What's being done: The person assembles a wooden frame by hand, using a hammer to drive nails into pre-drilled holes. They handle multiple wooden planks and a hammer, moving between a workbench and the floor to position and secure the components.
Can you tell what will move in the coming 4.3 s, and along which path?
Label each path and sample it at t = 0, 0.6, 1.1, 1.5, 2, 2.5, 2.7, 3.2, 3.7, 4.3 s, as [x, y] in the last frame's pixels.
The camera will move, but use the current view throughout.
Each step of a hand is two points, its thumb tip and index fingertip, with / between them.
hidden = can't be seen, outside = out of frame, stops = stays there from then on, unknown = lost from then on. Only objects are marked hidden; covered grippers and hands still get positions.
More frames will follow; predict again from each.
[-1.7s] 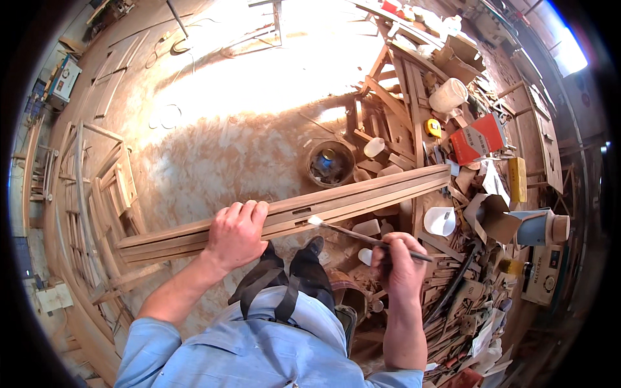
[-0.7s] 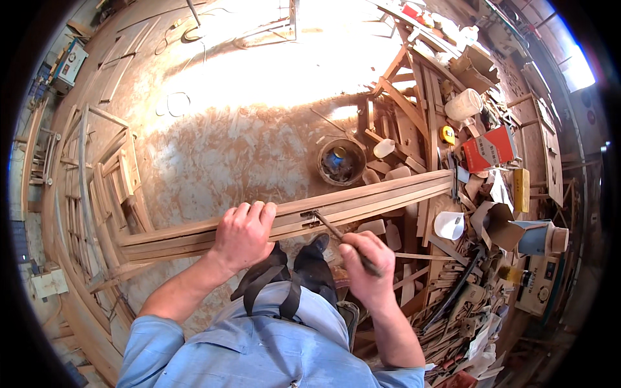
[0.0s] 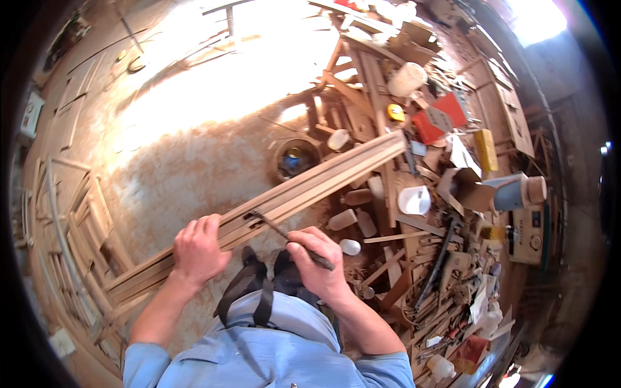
glue brush: [289, 238] [438, 214] [441, 214] hidden hidden hidden hidden hidden hidden hidden
long grooved wooden rail with mortise: [254, 210] [241, 205] [173, 237] [122, 273] [88, 307] [84, 295] [87, 293] [90, 291] [83, 297] [83, 297]
long grooved wooden rail with mortise: [261, 221] [249, 214] [183, 243] [129, 276] [89, 305] [86, 294] [89, 291] [91, 290] [84, 296] [84, 296]
left hand: [225, 247]/[218, 219] [219, 262]/[198, 232] [183, 280]/[155, 266] [142, 310]/[127, 302] [106, 339]/[106, 325] [98, 314]/[94, 316] [99, 310]/[94, 312] [99, 306]/[95, 306] [78, 305]/[69, 293] [115, 368]/[113, 369]
right hand: [294, 247]/[292, 238] [450, 212]/[443, 215] [456, 220]/[446, 221] [350, 218]/[349, 221] [234, 215]/[240, 223] [153, 205]/[161, 208] [149, 212]/[155, 218] [143, 266]/[149, 269] [115, 294]/[119, 289] [153, 270]/[159, 270]

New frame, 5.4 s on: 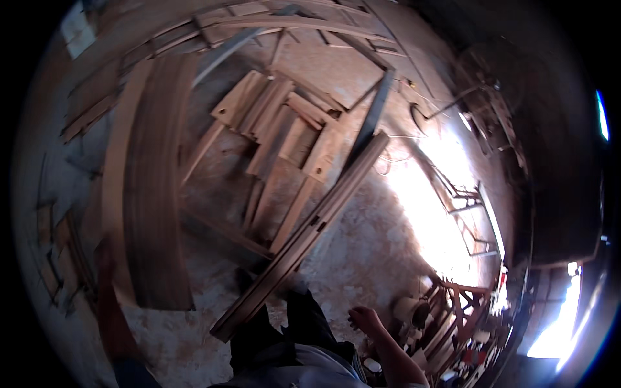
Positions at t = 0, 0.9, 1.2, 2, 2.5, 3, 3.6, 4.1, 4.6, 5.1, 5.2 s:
long grooved wooden rail with mortise: [313, 221] [313, 221] [312, 219] [304, 221] [312, 211] [319, 201] [307, 218] [314, 220] [320, 221] stops
left hand: [112, 239]/[112, 232] [240, 282]/[228, 255] [281, 267]/[266, 234] [276, 241]/[271, 244] [283, 241]/[269, 236] [270, 223]/[272, 237] [280, 234]/[276, 241] [288, 239]/[282, 240] [273, 253]/[261, 234] [203, 263]/[189, 247] [200, 266]/[186, 249]
right hand: [351, 313]/[349, 315] [312, 304]/[310, 304] [353, 309]/[350, 308] [360, 314]/[355, 316] [358, 313]/[354, 315] [361, 311]/[357, 314] [363, 310]/[359, 313] [362, 305]/[358, 308] [367, 300]/[363, 301] [375, 291]/[371, 290] [364, 302]/[360, 303]

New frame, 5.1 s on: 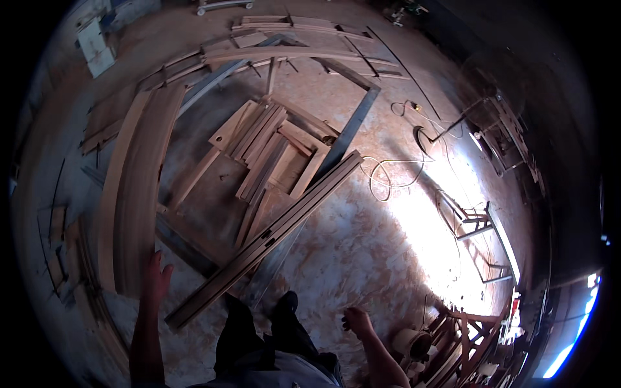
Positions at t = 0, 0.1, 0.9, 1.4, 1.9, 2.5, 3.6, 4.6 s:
wide wooden panel: [134, 184] [134, 184] [138, 188] [131, 185] [130, 181] [138, 181] [84, 187] [188, 237]
left hand: [169, 268]/[159, 252] [165, 269]/[156, 254] [160, 286]/[148, 276] [156, 292]/[143, 279] [151, 245]/[138, 235] [159, 202]/[144, 190] [57, 188]/[59, 182] [101, 325]/[94, 299]
right hand: [346, 311]/[343, 310] [335, 323]/[333, 324] [356, 301]/[356, 296] [423, 247]/[424, 241] [344, 327]/[341, 327] [336, 359]/[334, 360] [352, 327]/[354, 321] [271, 167]/[279, 143]

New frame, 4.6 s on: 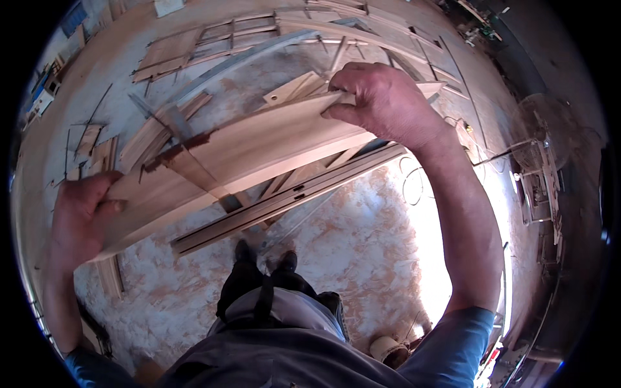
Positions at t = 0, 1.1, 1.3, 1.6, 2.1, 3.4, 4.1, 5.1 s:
wide wooden panel: [228, 160] [316, 158] [316, 157] [318, 157] [313, 160] [296, 164] [296, 162] [221, 194]
left hand: [111, 208]/[116, 181] [234, 179]/[240, 159] [238, 177]/[244, 157] [241, 176]/[248, 157] [245, 180]/[249, 161] [213, 201]/[206, 191] [212, 198]/[207, 186] [187, 205]/[189, 185]
right hand: [330, 109]/[343, 93] [382, 125]/[385, 113] [383, 125]/[385, 111] [386, 125]/[387, 112] [386, 126]/[387, 111] [388, 129]/[392, 117] [394, 73]/[400, 59] [207, 178]/[209, 138]

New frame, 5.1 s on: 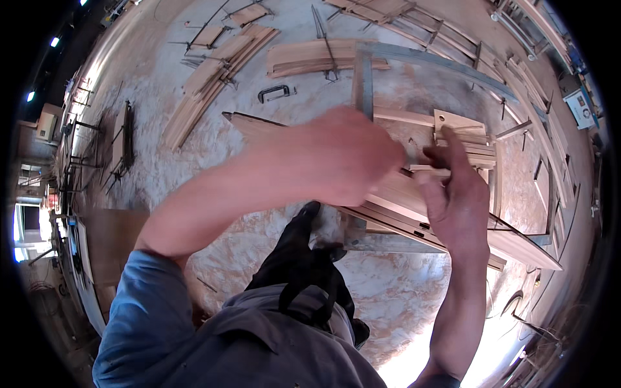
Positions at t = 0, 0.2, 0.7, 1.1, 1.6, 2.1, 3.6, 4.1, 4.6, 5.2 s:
wide wooden panel: [408, 194] [382, 183] [367, 214] [364, 219] [366, 216] [360, 214] [462, 224] [449, 212] [428, 207] [387, 266]
left hand: [362, 167]/[379, 150] [220, 124]/[228, 92] [281, 191]/[290, 165] [285, 193]/[293, 172] [285, 190]/[295, 174] [281, 191]/[292, 165] [373, 183]/[368, 168] [347, 167]/[345, 149] [298, 158]/[307, 150] [215, 200]/[216, 181]
right hand: [414, 171]/[440, 134] [406, 195]/[425, 172] [410, 229]/[428, 214] [422, 247]/[428, 229] [425, 246]/[433, 228] [416, 239]/[426, 226] [539, 198]/[537, 197] [551, 216]/[556, 207] [524, 281]/[519, 278] [514, 284]/[501, 282]

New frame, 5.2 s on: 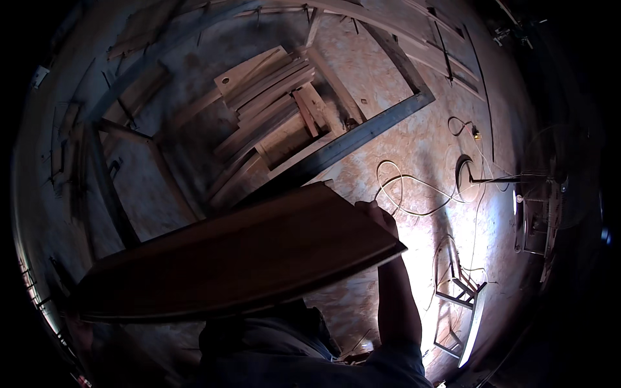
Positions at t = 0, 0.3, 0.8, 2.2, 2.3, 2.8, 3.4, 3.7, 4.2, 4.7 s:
wide wooden panel: [243, 259] [244, 278] [234, 282] [155, 238] [145, 242] [114, 260] [128, 250] [127, 251] [122, 256] [118, 261]
left hand: [83, 312]/[77, 302] [91, 327]/[85, 319] [85, 321]/[81, 313] [77, 275]/[74, 265] [79, 275]/[74, 262] [85, 275]/[67, 245] [82, 275]/[69, 246] [82, 279]/[71, 251] [84, 279]/[70, 253] [96, 266]/[88, 260]
right hand: [373, 202]/[356, 207] [372, 197]/[358, 204] [358, 195]/[347, 196] [343, 232]/[335, 236] [329, 240]/[322, 242] [275, 281]/[273, 272] [270, 278]/[272, 264] [275, 277]/[272, 259] [267, 270]/[269, 257] [269, 283]/[268, 272]

